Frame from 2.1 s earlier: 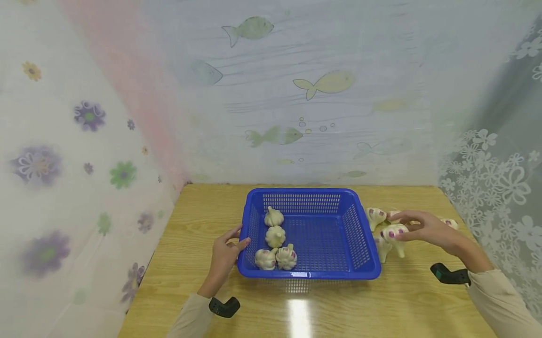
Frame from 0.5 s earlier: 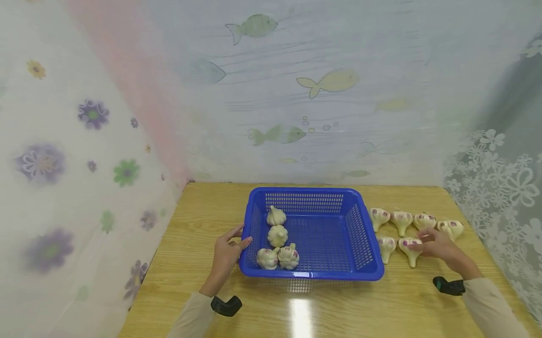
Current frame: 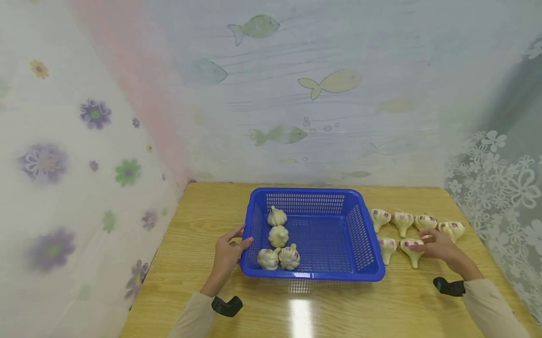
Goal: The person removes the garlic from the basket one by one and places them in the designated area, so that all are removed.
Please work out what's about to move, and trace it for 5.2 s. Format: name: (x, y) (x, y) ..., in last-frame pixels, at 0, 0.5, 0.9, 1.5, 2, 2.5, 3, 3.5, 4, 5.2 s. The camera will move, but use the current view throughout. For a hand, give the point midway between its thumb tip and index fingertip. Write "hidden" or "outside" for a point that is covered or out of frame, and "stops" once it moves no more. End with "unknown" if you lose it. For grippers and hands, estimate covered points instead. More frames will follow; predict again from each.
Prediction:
right hand: (412, 241) (411, 239) (413, 234) (385, 222) (362, 223) (346, 227) (329, 233) (315, 239) (301, 248) (291, 260)

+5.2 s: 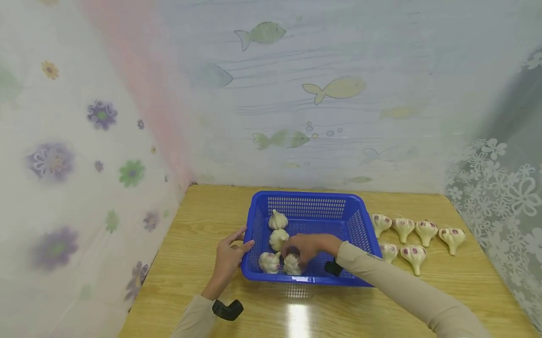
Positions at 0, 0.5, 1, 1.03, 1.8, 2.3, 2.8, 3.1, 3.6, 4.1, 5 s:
white garlic bulb with purple marks: (293, 263) (296, 260) (305, 253) (306, 252) (326, 242) (337, 236) (344, 233) (348, 232) (353, 233) (359, 234) (382, 239)
right hand: (292, 264) (292, 263) (300, 255) (301, 254) (318, 243) (328, 237) (336, 233) (340, 232) (347, 234) (356, 234) (383, 236)

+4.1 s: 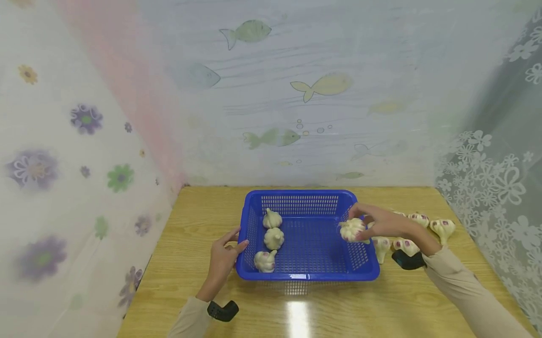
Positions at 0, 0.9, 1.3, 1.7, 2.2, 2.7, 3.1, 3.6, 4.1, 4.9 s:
white garlic bulb with purple marks: (352, 229) (375, 233) (383, 234) (393, 234) (406, 233) (417, 235) (426, 238) (431, 247) stops
right hand: (349, 229) (376, 230) (386, 230) (395, 230) (405, 228) (415, 229) (423, 231) (432, 239) (431, 236) (407, 220)

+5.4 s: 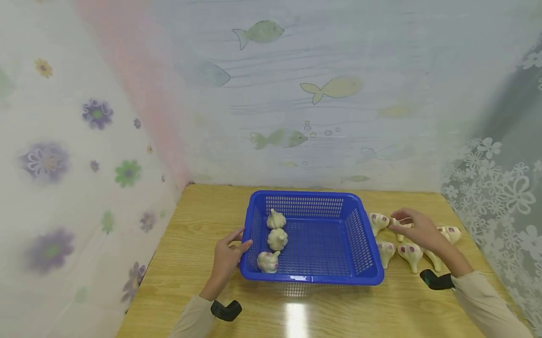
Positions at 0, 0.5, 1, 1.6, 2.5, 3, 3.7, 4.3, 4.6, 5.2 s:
right hand: (387, 221) (366, 222) (347, 223) (330, 222) (300, 219) (282, 216) (272, 219) (268, 220) stops

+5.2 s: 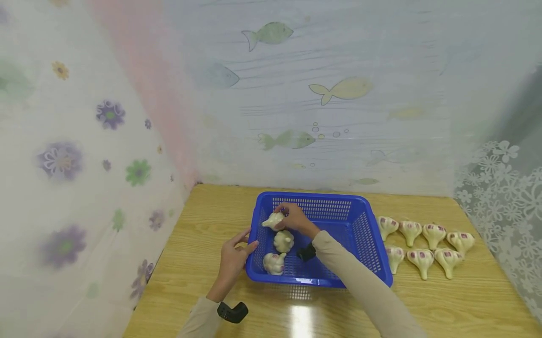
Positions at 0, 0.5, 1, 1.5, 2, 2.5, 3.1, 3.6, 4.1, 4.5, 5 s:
white garlic bulb with purple marks: (275, 221) (283, 218) (296, 216) (308, 218) (323, 221) (342, 222) (359, 225) (378, 226) (401, 229) (416, 231) (430, 236)
right hand: (273, 221) (280, 218) (293, 217) (304, 219) (321, 221) (339, 223) (356, 227) (375, 228) (396, 230) (411, 232) (425, 236)

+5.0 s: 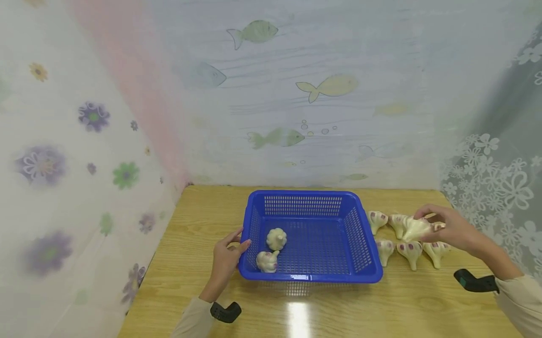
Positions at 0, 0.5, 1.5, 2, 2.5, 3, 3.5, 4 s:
white garlic bulb with purple marks: (418, 228) (434, 234) (461, 247) (465, 254) (461, 256) stops
right hand: (413, 228) (428, 235) (457, 245) (463, 253) (461, 256) (459, 255) (460, 250) (457, 248)

